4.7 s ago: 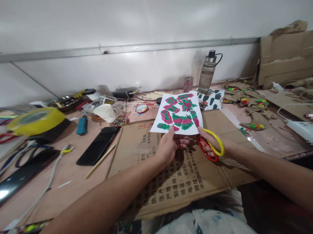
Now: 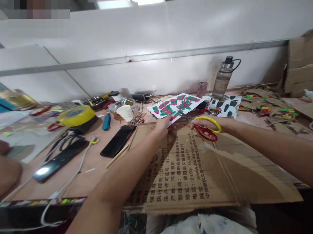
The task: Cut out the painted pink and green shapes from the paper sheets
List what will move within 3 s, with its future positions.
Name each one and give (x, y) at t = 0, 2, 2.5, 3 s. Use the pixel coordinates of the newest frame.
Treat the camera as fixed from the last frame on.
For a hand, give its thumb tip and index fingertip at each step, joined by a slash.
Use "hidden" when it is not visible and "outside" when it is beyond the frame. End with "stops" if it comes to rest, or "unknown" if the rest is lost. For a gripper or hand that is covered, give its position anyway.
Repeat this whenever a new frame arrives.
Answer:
scissors with red and yellow handles: (197, 124) hidden (191, 119) (189, 118)

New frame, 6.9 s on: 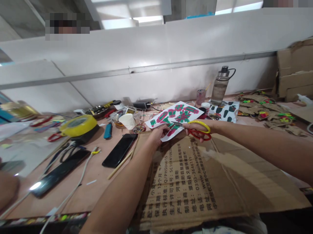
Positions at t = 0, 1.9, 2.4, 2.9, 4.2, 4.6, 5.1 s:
scissors with red and yellow handles: (191, 127) (218, 125) (214, 128) (215, 130) (217, 129) (216, 134) (215, 134)
small green paper cutout: hidden (204, 133) (207, 137) (207, 136) (201, 120) stops
right hand: (178, 125)/(187, 135) (208, 130)/(211, 129) (207, 132)/(209, 130) (208, 136)/(207, 129) (209, 132)/(206, 131) (206, 136)/(205, 136) (206, 138)/(204, 137)

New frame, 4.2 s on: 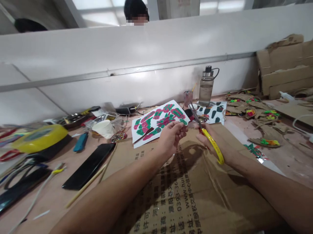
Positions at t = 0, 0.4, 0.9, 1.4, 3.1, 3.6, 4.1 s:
scissors with red and yellow handles: (204, 131) (201, 138) (201, 138) (201, 138) (201, 140) (201, 140) hidden
right hand: (195, 135)/(193, 135) (191, 141)/(190, 141) (190, 143)/(189, 142) (191, 142)/(191, 143) (192, 140)/(192, 146) (192, 142)/(192, 145) unknown

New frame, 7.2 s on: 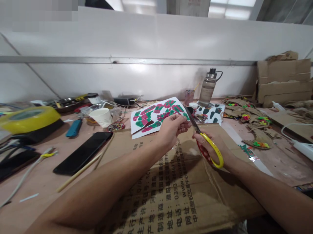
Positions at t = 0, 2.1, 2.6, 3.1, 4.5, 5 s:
left hand: (190, 119)/(183, 122) (188, 126)/(183, 122) stops
right hand: (190, 135)/(196, 142) (193, 138)/(189, 138) (193, 138)/(191, 141) (193, 138)/(190, 141) (193, 138)/(194, 142) (190, 140)/(194, 143)

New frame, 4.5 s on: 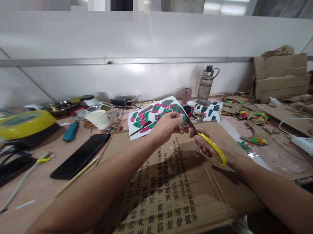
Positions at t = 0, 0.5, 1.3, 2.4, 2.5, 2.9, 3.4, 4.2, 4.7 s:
scissors with red and yellow handles: (201, 136) (201, 136) (209, 124) (212, 123) (211, 124) (202, 134) stops
small green paper cutout: (184, 120) (185, 121) (195, 134) (192, 125) (189, 119) (178, 109) (183, 114) stops
left hand: (185, 125)/(181, 122) (185, 124)/(181, 122) (191, 139)/(189, 136) (196, 126)/(187, 127) (191, 120)/(183, 122) (180, 111)/(176, 113) (187, 118)/(181, 119) stops
right hand: (191, 136)/(192, 141) (188, 139)/(192, 141) (193, 131)/(198, 124) (199, 125)/(202, 119) (197, 127)/(200, 119) (191, 136)/(193, 139) (189, 138)/(190, 139) stops

